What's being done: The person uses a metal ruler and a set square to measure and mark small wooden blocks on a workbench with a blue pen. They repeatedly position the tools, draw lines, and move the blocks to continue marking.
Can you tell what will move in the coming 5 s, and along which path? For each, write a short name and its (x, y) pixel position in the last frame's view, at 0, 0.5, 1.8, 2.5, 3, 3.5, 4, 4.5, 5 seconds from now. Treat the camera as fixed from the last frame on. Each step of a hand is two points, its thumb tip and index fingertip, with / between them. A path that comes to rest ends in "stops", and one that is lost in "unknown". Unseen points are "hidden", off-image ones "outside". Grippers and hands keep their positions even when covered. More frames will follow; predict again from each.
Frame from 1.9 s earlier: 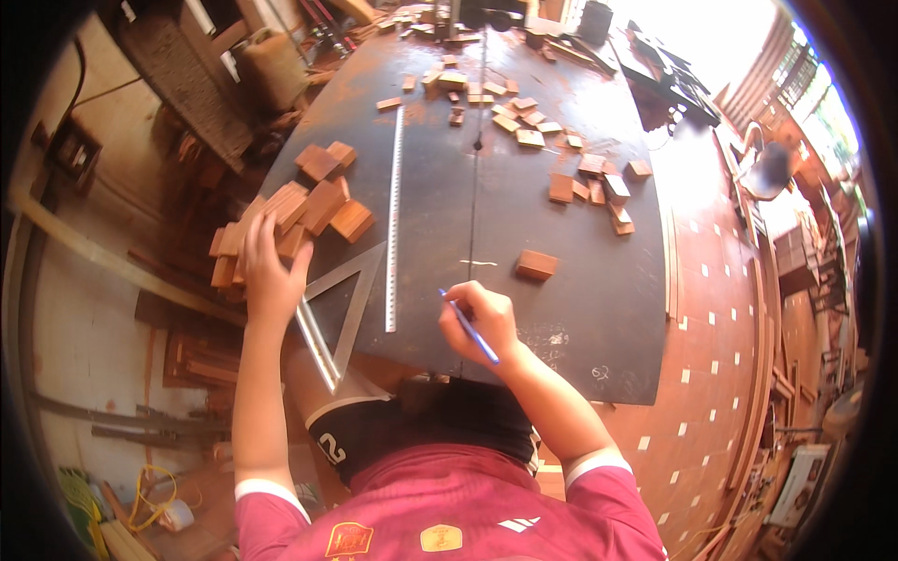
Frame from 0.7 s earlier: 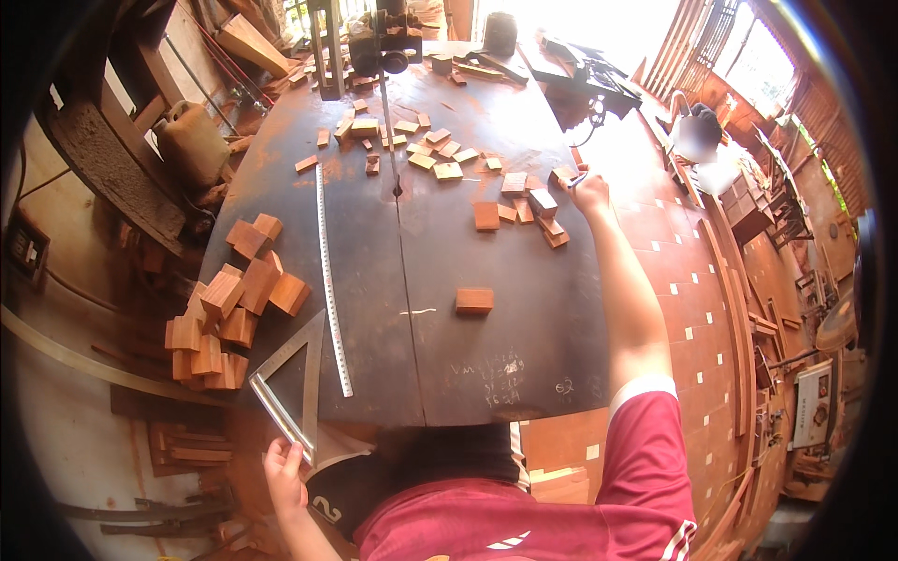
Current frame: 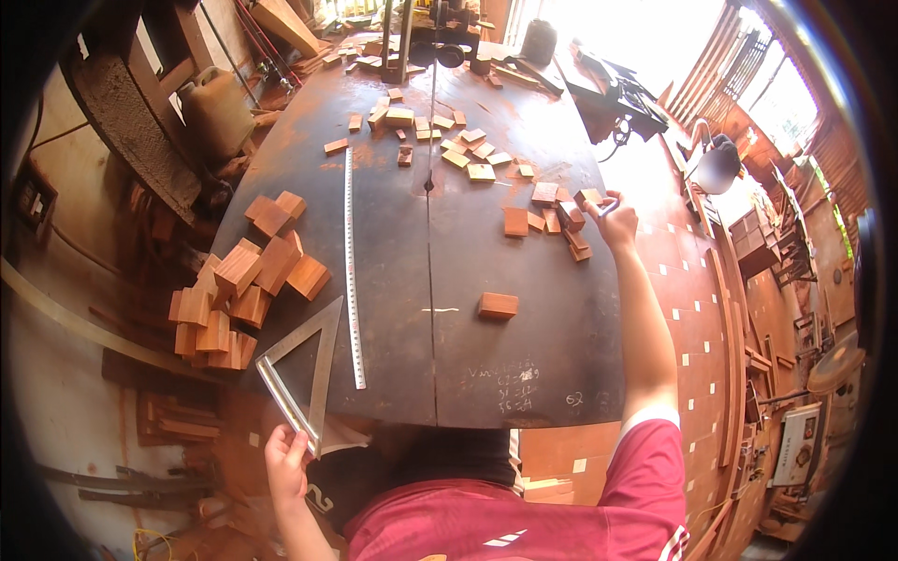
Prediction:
blue pen: (608, 206) (537, 313) (435, 364) (429, 385) (456, 379) (446, 395) (440, 403) (442, 383) (426, 392)
long metal ruler: (349, 266) (349, 266) (358, 271) (354, 281) (361, 280) (364, 283) (361, 283) (358, 281) (344, 284)
small wooden block: (589, 199) (489, 309) (408, 372) (402, 393) stops
left hand: (302, 430)/(301, 427) (300, 425)/(301, 423) (359, 382)/(353, 385) (373, 405)/(373, 406) (378, 406)/(378, 405) (381, 405)/(379, 403) (382, 405)/(381, 404) (382, 407)/(382, 406) (376, 413)/(378, 412)
right hand: (583, 206)/(607, 195) (498, 327)/(512, 290) (425, 388)/(409, 356) (423, 410)/(403, 381) (424, 376)/(409, 369) (411, 396)/(412, 391) (403, 400)/(413, 395) (411, 387)/(406, 374) (416, 410)/(393, 373)

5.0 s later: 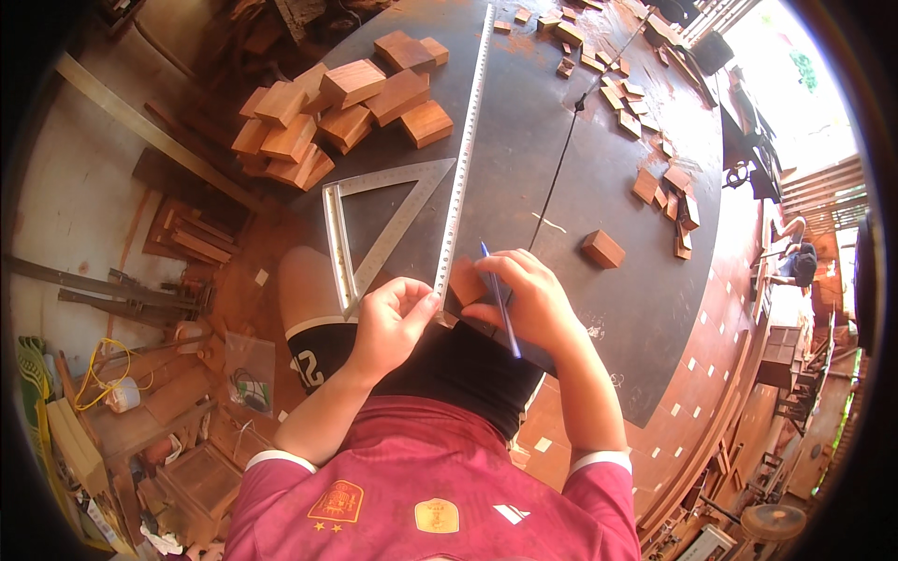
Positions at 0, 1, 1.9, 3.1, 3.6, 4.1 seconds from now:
blue pen: (500, 299) (488, 300) (516, 320) (506, 319) (516, 303) (510, 303)
right hand: (478, 313)/(477, 262) (470, 314)/(476, 267) (477, 301)/(486, 296) (469, 302)/(483, 299) (476, 282)/(489, 283) (474, 285)/(485, 285)

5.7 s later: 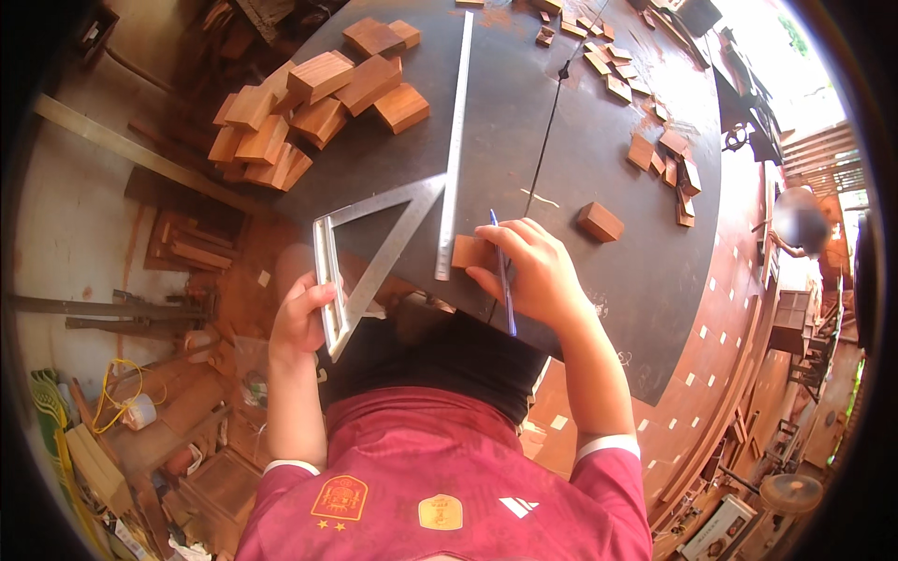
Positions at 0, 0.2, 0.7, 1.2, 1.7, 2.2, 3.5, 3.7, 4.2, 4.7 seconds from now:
blue pen: (502, 272) (503, 268) (529, 276) (526, 268) (523, 266) (524, 266) (548, 262) stops
metal set square: (393, 252) (395, 248) (451, 273) (456, 271) (457, 269) (458, 270) (475, 269) stops
left hand: (331, 282)/(338, 279) (350, 298)/(353, 290) (413, 325)/(408, 321) (425, 326)/(418, 322) (426, 324)/(418, 324) (426, 328)/(422, 324) (439, 332)/(436, 321) stops
right hand: (477, 272)/(484, 235) (482, 267)/(485, 230) (499, 249)/(497, 228) (487, 249)/(499, 248) (481, 243)/(505, 253) (482, 243)/(507, 255) (509, 243)/(527, 256) stops

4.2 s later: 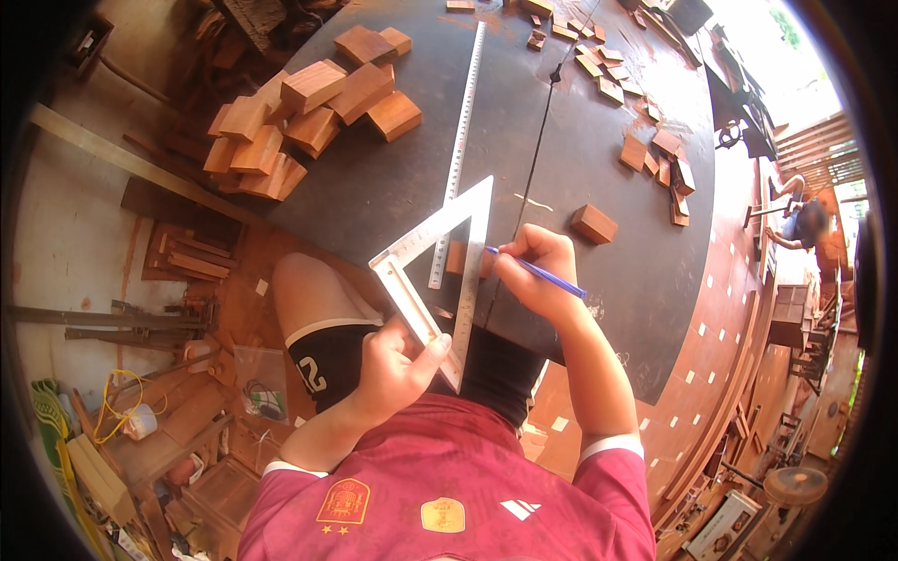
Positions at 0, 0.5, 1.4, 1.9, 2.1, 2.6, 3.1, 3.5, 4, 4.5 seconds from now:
blue pen: (536, 271) (537, 271) (535, 260) (507, 263) (519, 243) (524, 230) (530, 220) (520, 215) (501, 222) (486, 241)
metal set square: (471, 280) (473, 280) (405, 254) (391, 248) (390, 241) (392, 233) stops
small wooden block: (466, 258) (466, 258) (466, 258) (471, 254) (481, 239) (482, 240) (487, 217) (486, 220) (489, 233) (467, 262)
left hand: (442, 339)/(438, 326) (441, 338)/(435, 328) (376, 308)/(373, 305) (357, 292)/(354, 287) (348, 284)/(337, 265) (342, 288)/(303, 256) (432, 272)/(420, 258) (429, 267)/(419, 247) (410, 266)/(407, 250) (398, 281)/(402, 270)
right hand: (500, 255)/(516, 266) (500, 254)/(518, 266) (495, 242)/(513, 225) (484, 274)/(494, 235) (498, 241)/(512, 224) (497, 250)/(505, 228) (493, 238)/(515, 211) (461, 241)/(512, 206) (488, 262)/(490, 211) (467, 289)/(469, 239)

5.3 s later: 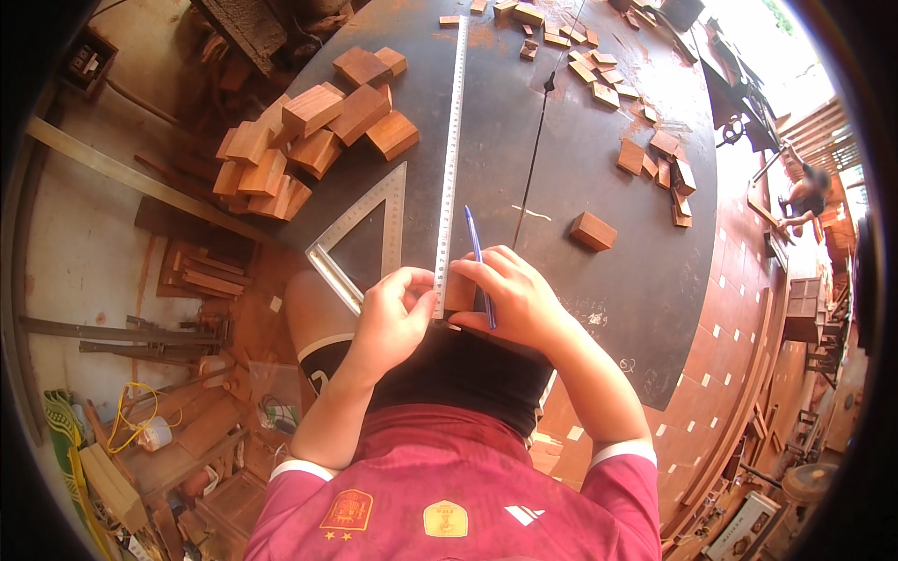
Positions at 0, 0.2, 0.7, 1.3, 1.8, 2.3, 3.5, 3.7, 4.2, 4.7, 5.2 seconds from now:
blue pen: (480, 266) (479, 267) (479, 268) (508, 269) (510, 297) (509, 309) (509, 308) (503, 302) (499, 304) (497, 303) (525, 275)
left hand: (432, 294)/(432, 281) (432, 290)/(432, 278) (431, 289)/(431, 277) (435, 292)/(432, 280) (431, 292)/(428, 280) (435, 293)/(432, 281) (435, 292)/(432, 281) (437, 293)/(434, 280) (439, 292)/(434, 281) (437, 292)/(433, 281) (414, 266)/(403, 243)
right hand: (461, 321)/(457, 266) (464, 321)/(456, 267) (464, 320)/(456, 267) (505, 268)/(483, 255) (479, 293)/(473, 284) (469, 304)/(481, 303) (466, 304)/(479, 301) (464, 291)/(478, 286) (459, 290)/(474, 291) (456, 289)/(478, 292) (481, 262)/(487, 254)

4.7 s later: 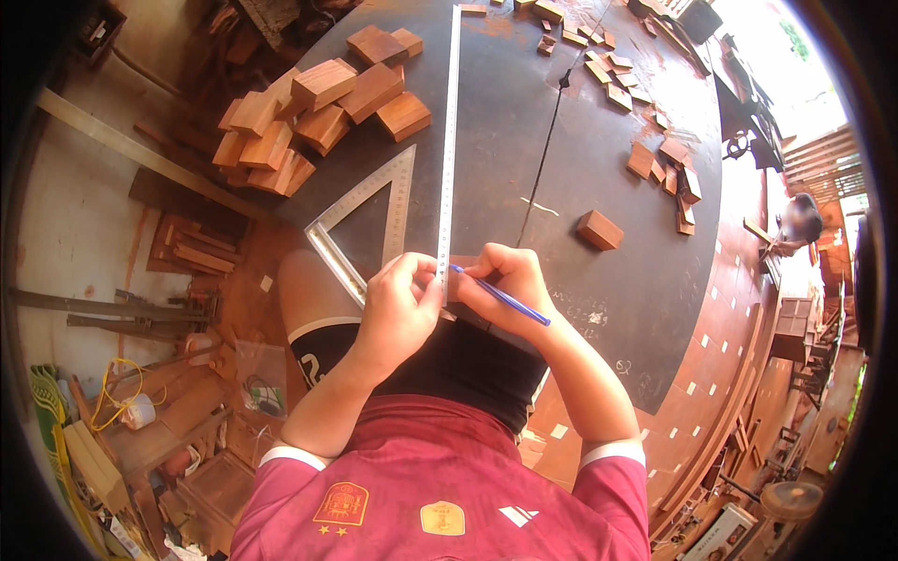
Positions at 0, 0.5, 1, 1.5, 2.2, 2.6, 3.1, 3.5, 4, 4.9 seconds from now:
blue pen: (500, 295) (530, 269) (489, 281) (494, 277) (493, 276) (506, 277) (524, 279) (522, 282) (516, 284) (541, 280)
metal set square: (394, 236) (394, 236) (393, 242) (413, 266) (451, 281) (450, 279) (449, 277) (448, 277) (448, 275) (468, 283)
small wooden block: (460, 280) (460, 280) (460, 277) (466, 266) stops
left hand: (438, 280)/(435, 268) (416, 252)/(407, 227) (337, 281)/(336, 277) (377, 332)/(382, 317) (404, 329)/(409, 323) (402, 326)/(405, 318) (407, 325)/(404, 320) (409, 325)/(405, 322) (410, 326)/(404, 321) (423, 337)/(423, 327)
right hand: (458, 277)/(480, 282) (486, 252)/(492, 244) (480, 298)/(464, 253) (468, 289)/(478, 243) (471, 291)/(475, 245) unknown

